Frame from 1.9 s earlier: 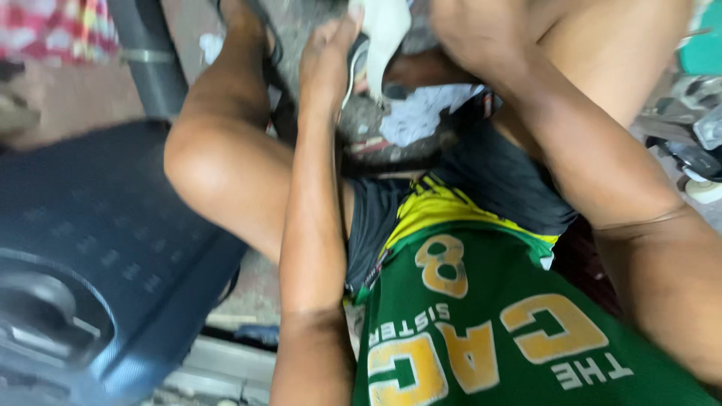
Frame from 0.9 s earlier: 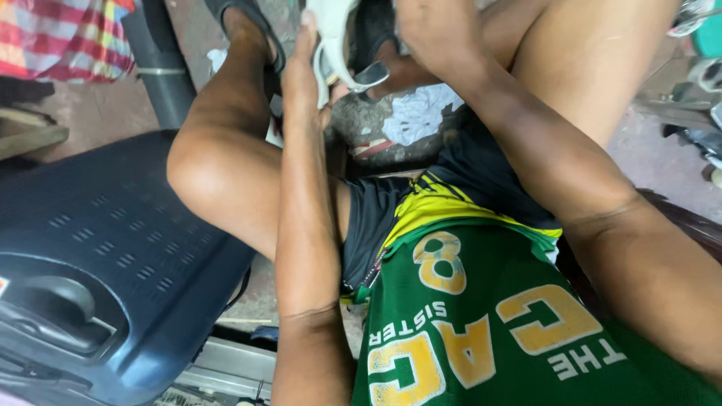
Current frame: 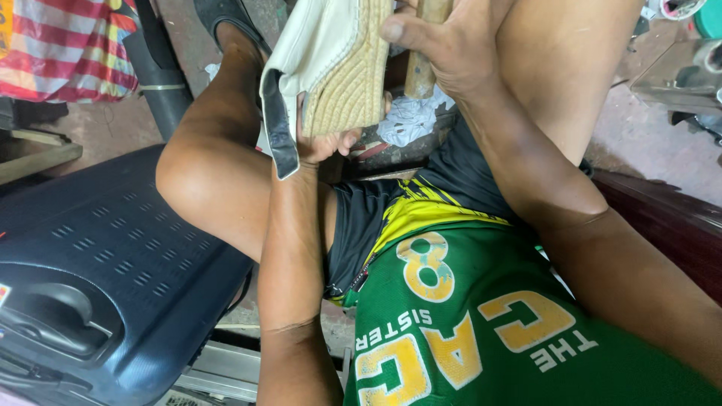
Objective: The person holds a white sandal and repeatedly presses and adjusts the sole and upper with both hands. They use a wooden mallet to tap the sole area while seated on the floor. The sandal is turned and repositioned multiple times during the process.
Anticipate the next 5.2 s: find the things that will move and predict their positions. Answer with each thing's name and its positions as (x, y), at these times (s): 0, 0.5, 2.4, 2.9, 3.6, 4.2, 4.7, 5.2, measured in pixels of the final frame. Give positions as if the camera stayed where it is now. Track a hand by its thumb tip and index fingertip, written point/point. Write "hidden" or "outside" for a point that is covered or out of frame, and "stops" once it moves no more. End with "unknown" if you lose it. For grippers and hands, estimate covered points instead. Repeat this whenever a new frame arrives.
white wedge sandal: (333, 59) (328, 34) (311, 35) (337, 26) (323, 36) (335, 41) (288, 39) (300, 41)
wooden-handled hammer: (429, 28) (408, 30) hidden (474, 25) (450, 17) (426, 20) (416, 26) hidden
left hand: (279, 87)/(350, 67) (239, 86)/(296, 32) (320, 35)/(297, 21) (315, 67)/(307, 36) (318, 44)/(307, 35) (334, 39)/(310, 28) (324, 18)/(307, 33) (328, 23)/(315, 31)
right hand: (389, 25)/outside outside (391, 11)/(404, 18) outside (415, 10)/(425, 6) (394, 19)/(401, 28) (393, 19)/(396, 36) (374, 9)/(383, 58)

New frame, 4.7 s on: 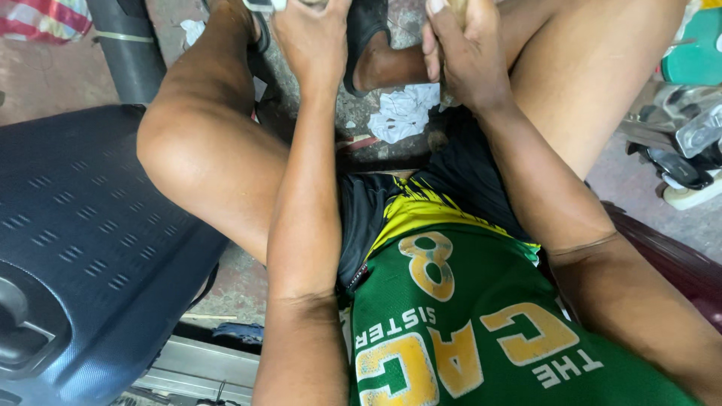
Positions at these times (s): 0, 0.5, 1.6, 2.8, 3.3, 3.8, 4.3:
white wedge sandal: (302, 3) (315, 8) (287, 4) (361, 23) (389, 23) (425, 34) (418, 23)
wooden-handled hammer: (458, 16) hidden hidden (491, 52) (527, 31) (541, 29) (539, 28)
left hand: outside outside outside outside/(363, 0) (402, 58)/(375, 3) (413, 60)/outside (355, 100)/outside
right hand: (436, 3)/(433, 23) outside/(415, 45) outside/(432, 27) outside/(496, 12) outside (528, 10)/outside (520, 20)/outside

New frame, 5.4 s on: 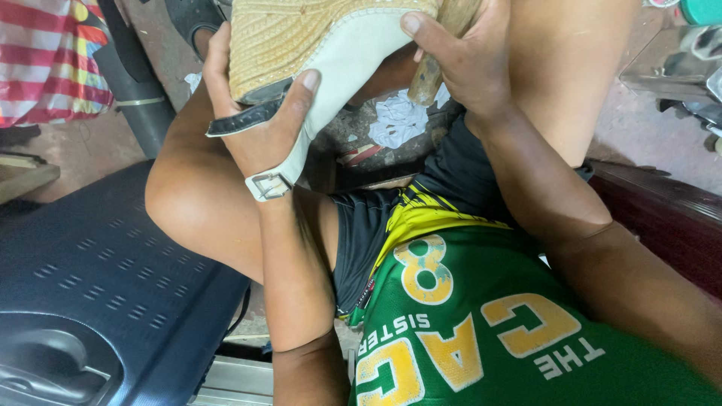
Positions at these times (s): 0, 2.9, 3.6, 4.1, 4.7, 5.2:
white wedge sandal: (322, 51) (283, 31) (273, 19) (268, 50) (246, 77) (272, 55)
wooden-handled hammer: (448, 28) hidden hidden (433, 9) (392, 56) (412, 36)
left hand: (311, 75)/(231, 31) (240, 9)/(228, 7) (241, 1)/(245, 12) (209, 38)/(174, 20) (148, 101)/(153, 31) (285, 47)/(255, 27)
right hand: (409, 20)/(416, 14) outside/(390, 8) (385, 2)/(387, 15) outside/(411, 1) (331, 111)/(364, 49) (326, 116)/(380, 49)

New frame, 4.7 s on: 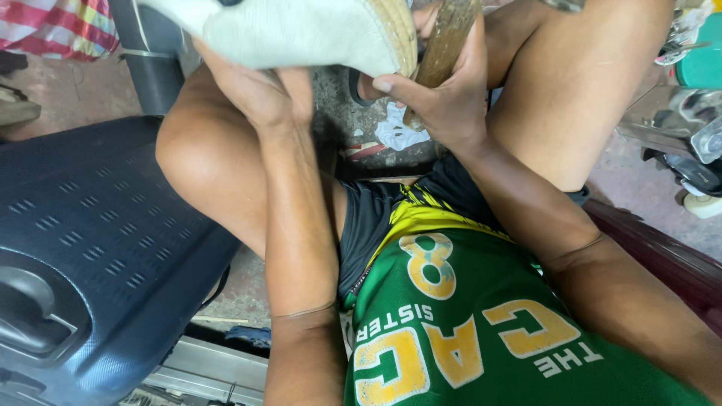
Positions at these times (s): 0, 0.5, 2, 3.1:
white wedge sandal: (305, 29) (334, 13) (328, 16) (339, 28)
wooden-handled hammer: (449, 34) (470, 18) (453, 13) (434, 23)
left hand: (207, 31)/outside (350, 6)/outside (326, 6)/outside (288, 3)/outside
right hand: (379, 78)/(422, 24) (372, 84)/(436, 27) (397, 51)/(427, 16) (388, 48)/(413, 18)

